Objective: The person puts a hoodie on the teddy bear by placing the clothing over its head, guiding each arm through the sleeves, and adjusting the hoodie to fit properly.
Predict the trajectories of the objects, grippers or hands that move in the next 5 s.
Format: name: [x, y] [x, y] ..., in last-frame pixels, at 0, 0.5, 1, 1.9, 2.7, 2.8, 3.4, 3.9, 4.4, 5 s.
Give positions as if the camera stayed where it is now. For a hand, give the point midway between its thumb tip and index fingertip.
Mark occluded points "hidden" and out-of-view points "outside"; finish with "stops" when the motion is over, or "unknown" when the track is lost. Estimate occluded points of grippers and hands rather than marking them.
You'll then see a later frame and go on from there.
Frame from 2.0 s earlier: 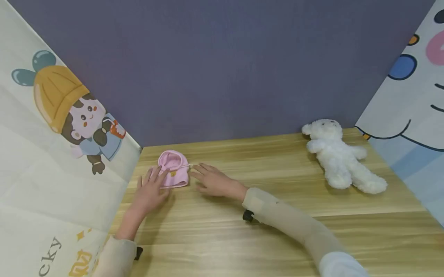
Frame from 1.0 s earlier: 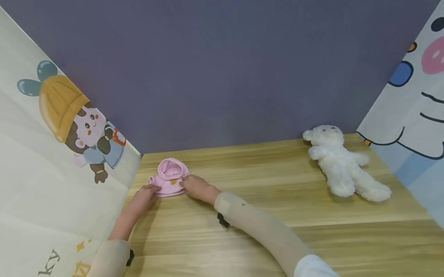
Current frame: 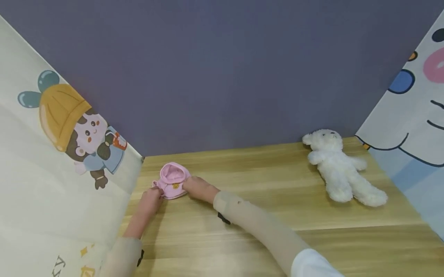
small pink hoodie: [173, 182] [178, 174] [191, 164] [242, 142] [303, 111] [316, 107] [334, 140] [325, 142] [293, 143] [262, 155]
white teddy bear: [336, 167] [336, 167] [336, 167] [336, 167] [336, 167] [336, 167] [340, 164] [326, 165] [294, 164] [265, 175]
left hand: [161, 200] [166, 191] [177, 177] [231, 153] [295, 129] [305, 125] [323, 155] [312, 154] [281, 155] [250, 170]
right hand: [190, 194] [192, 181] [205, 164] [253, 133] [319, 107] [332, 103] [355, 159] [346, 162] [309, 161] [279, 170]

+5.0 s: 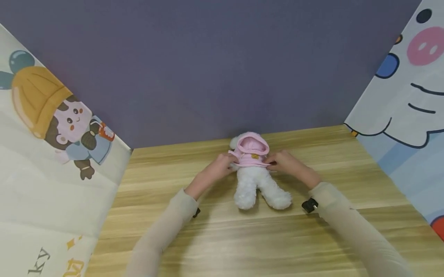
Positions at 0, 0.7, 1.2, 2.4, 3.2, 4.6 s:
small pink hoodie: [251, 152] [229, 163] [227, 163] [225, 135] [223, 137] [225, 141]
white teddy bear: [253, 172] [231, 186] [232, 179] stops
left hand: [238, 166] [214, 180] [216, 178] [216, 139] [215, 148] [217, 159]
right hand: [268, 167] [246, 179] [243, 175] [239, 137] [239, 142] [240, 153]

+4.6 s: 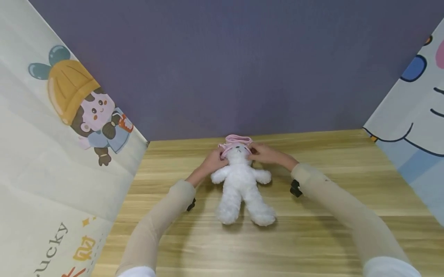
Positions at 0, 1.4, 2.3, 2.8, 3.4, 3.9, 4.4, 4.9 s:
small pink hoodie: [237, 143] [240, 144] [239, 124] [241, 129] [242, 130] [241, 131] [244, 135] [243, 137]
white teddy bear: [241, 179] [247, 174] [251, 155] [249, 158] [251, 157] [251, 156] [250, 157] [248, 160]
left hand: [227, 160] [237, 159] [235, 139] [234, 141] [242, 141] stops
right hand: [250, 157] [252, 156] [253, 133] [260, 139] [248, 134] [251, 139] [255, 144] [249, 141]

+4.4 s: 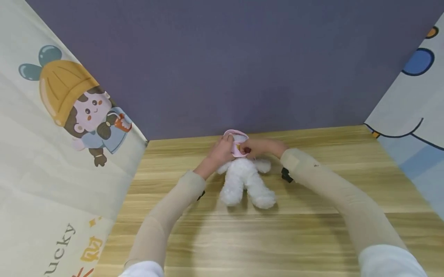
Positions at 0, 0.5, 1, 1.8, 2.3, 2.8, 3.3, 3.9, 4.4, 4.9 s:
small pink hoodie: [238, 145] [237, 147] [235, 147] [235, 157] [233, 161] [228, 173] [226, 176] [225, 173] [219, 175] [221, 177]
white teddy bear: [242, 169] [239, 172] [239, 171] [237, 184] [238, 185] [231, 195] [227, 199] [229, 198] [222, 198] [222, 198]
left hand: [235, 146] [233, 148] [235, 147] [232, 162] [230, 167] [228, 174] [220, 175] [223, 186] [213, 189] [227, 164]
right hand: [249, 156] [243, 152] [240, 148] [240, 158] [241, 164] [227, 165] [230, 172] [231, 169] [233, 172] [231, 184]

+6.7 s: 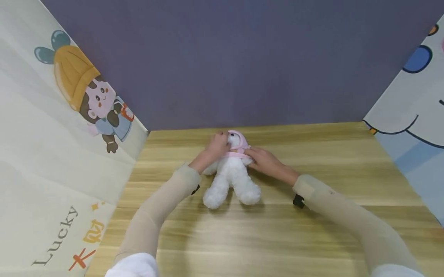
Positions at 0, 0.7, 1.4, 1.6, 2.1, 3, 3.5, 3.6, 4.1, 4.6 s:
small pink hoodie: [239, 150] [239, 132] [244, 132] [243, 134] [238, 135] [238, 130] [235, 135] stops
white teddy bear: [232, 168] [234, 161] [246, 161] [245, 161] [238, 161] [245, 160] stops
left hand: [230, 139] [239, 150] [241, 149] [240, 150] [228, 140] [236, 136] [231, 142] [231, 142] [235, 143] [235, 143]
right hand: [248, 161] [240, 146] [255, 136] [253, 138] [252, 140] [248, 136] [243, 138] [242, 141] [238, 146] [245, 143]

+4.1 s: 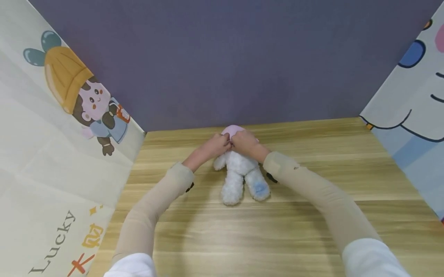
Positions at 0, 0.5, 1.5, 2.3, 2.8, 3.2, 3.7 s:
left hand: [232, 143] [233, 143] [220, 134] [224, 140] [234, 152] [234, 142] [239, 142]
right hand: [235, 146] [243, 143] [242, 137] [247, 140] [240, 145] [239, 140] [242, 139]

